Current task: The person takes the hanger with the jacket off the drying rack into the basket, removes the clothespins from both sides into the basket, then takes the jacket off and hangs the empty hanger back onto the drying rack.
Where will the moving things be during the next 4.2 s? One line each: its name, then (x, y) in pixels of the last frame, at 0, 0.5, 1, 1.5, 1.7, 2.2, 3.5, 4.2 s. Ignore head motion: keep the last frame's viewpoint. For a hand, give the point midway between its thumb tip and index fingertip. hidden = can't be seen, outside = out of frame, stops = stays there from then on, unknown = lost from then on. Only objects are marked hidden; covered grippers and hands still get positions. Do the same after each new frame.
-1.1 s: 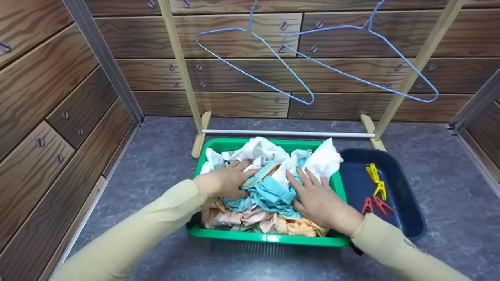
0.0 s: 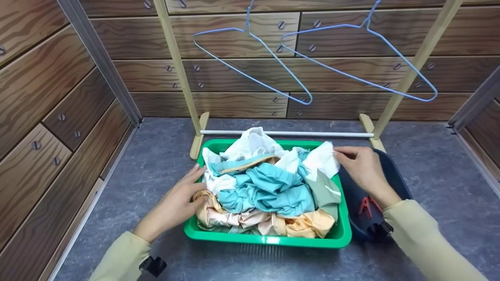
left hand: (216, 201) (237, 163) (251, 163) (251, 173) (251, 173) unknown
right hand: (335, 155) (314, 172) (311, 180) (329, 144) (335, 137) (326, 149) (348, 152) unknown

